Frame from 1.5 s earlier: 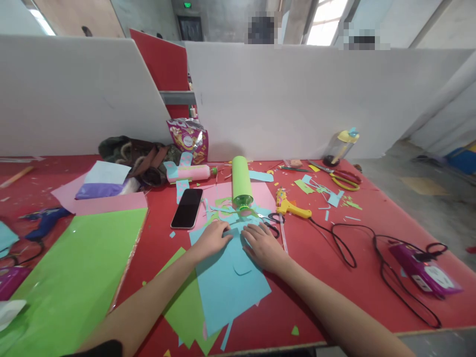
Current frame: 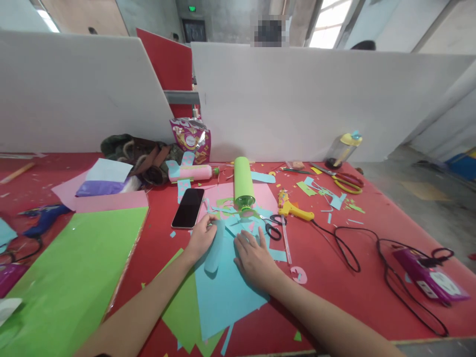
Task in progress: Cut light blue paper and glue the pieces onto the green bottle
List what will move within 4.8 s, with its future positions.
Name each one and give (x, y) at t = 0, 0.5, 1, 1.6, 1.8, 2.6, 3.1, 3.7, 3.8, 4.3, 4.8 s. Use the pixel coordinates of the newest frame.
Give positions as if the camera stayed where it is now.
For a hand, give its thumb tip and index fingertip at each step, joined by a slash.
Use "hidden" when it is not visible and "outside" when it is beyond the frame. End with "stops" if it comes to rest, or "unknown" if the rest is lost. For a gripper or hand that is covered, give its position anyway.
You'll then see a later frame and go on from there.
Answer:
light blue rounded paper wing: (215, 247) (226, 244) (231, 244) (243, 254) (242, 259) (243, 271) stops
left hand: (214, 225)/(217, 222) (216, 226)/(220, 228) (224, 227)/(224, 232) (237, 242)/(236, 243) (234, 240)/(233, 242) (240, 242)/(240, 252) stops
right hand: (235, 255)/(232, 241) (244, 248)/(244, 223) (235, 270)/(230, 259) (251, 243)/(247, 231) (250, 242)/(247, 229) (249, 245)/(244, 250) (247, 244)/(244, 245) (247, 240)/(242, 245) (247, 240)/(242, 245) stops

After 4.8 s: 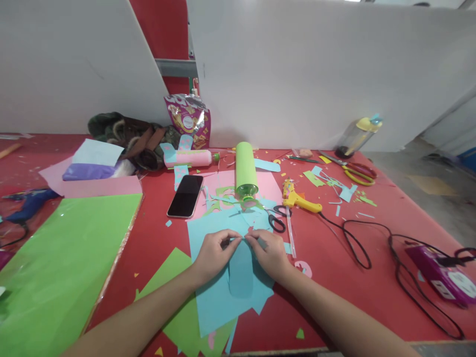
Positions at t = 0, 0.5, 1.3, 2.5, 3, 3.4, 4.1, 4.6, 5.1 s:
light blue rounded paper wing: (241, 269) (241, 270) (242, 259) (241, 265) (241, 267) (241, 266) (244, 261) (248, 266) (248, 264)
light blue rounded paper wing: hidden hidden hidden (238, 223) (238, 223) (238, 223) (238, 223) (235, 227) (223, 226)
left hand: (241, 238)/(243, 242) (242, 239)/(243, 243) (231, 224)/(234, 232) (242, 240)/(241, 247) (241, 240)/(242, 248) (240, 240)/(242, 248) (231, 229)/(232, 225) (233, 236)/(230, 233) (207, 218)/(208, 215)

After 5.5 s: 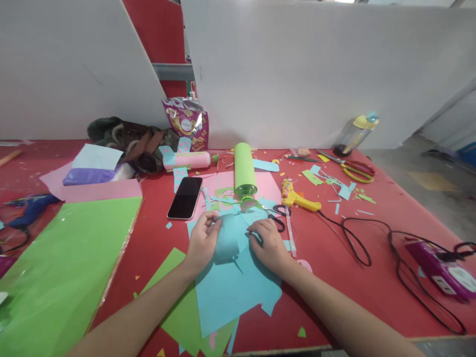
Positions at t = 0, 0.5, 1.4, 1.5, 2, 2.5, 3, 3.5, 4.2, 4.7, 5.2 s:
light blue rounded paper wing: (227, 239) (239, 267) (243, 273) (242, 272) (241, 272) (239, 270) (239, 273) (240, 272) (242, 265) (239, 271) (239, 270)
left hand: (220, 219)/(218, 218) (239, 237)/(235, 239) (241, 235)/(242, 238) (240, 235)/(241, 238) (240, 235)/(242, 240) (241, 239)/(242, 243) (242, 238)/(240, 243) (242, 239)/(241, 247) (237, 230)/(239, 239) (241, 243)/(241, 252) (239, 240)/(239, 250)
right hand: (254, 235)/(246, 234) (252, 232)/(247, 233) (245, 238)/(244, 240) (245, 237)/(244, 238) (245, 236)/(246, 243) (246, 237)/(246, 245) (249, 237)/(251, 246) (249, 238)/(252, 247) (251, 237)/(253, 245) (247, 241)/(246, 249) (255, 238)/(252, 245)

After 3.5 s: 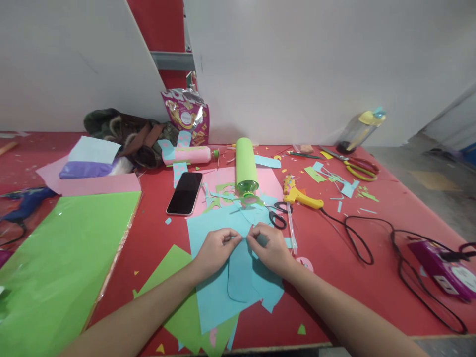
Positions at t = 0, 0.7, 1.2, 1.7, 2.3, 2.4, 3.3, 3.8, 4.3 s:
light blue rounded paper wing: (240, 270) (242, 262) (240, 268) (239, 267) (239, 269) (239, 269) (232, 264) (234, 258) (235, 260)
left hand: (243, 236)/(242, 244) (238, 227)/(239, 236) (242, 240)/(242, 250) (239, 237)/(240, 247) (238, 240)/(240, 248) (236, 239)/(238, 247) (233, 233)/(235, 239) (234, 226)/(235, 233) (237, 231)/(239, 229)
right hand: (250, 235)/(253, 245) (253, 234)/(254, 242) (248, 238)/(247, 246) (256, 235)/(253, 242) (251, 239)/(250, 247) (252, 239)/(250, 247) (254, 238)/(253, 246) (249, 236)/(247, 231) (262, 220)/(259, 218)

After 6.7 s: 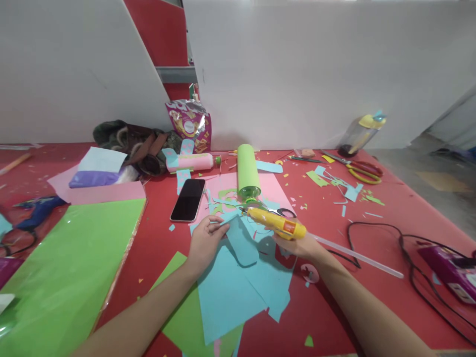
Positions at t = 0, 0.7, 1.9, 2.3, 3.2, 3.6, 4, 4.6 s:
light blue rounded paper wing: (241, 241) (240, 246) (241, 245) (241, 245) (241, 240) (242, 240) (237, 241) (221, 230)
yellow hot glue gun: (280, 221) (265, 237) (266, 236) (268, 235) (272, 227) (280, 213) (290, 201) (292, 205)
left hand: (229, 224)/(222, 222) (228, 228)/(224, 232) (228, 228)/(224, 233) (229, 227)/(224, 233) (228, 227)/(223, 232) (229, 225)/(222, 228) (228, 223)/(222, 224) (213, 215)/(212, 215)

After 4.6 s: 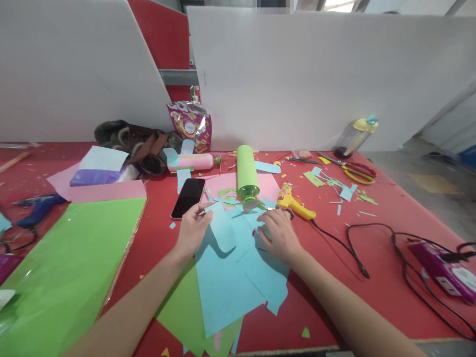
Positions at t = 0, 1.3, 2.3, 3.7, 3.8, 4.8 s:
light blue rounded paper wing: (258, 276) (244, 251) (248, 245) (246, 250) (246, 251) (246, 257)
light blue rounded paper wing: (221, 227) (224, 231) (232, 238) (229, 234) stops
left hand: (213, 213)/(212, 213) (228, 230)/(221, 234) (241, 244)/(233, 240) (235, 229)/(230, 232) (235, 229)/(230, 232) (232, 230)/(220, 236)
right hand: (261, 225)/(257, 223) (258, 229)/(259, 233) (255, 241)/(262, 236) (260, 236)/(262, 233) (260, 236)/(262, 233) (258, 244)/(260, 239)

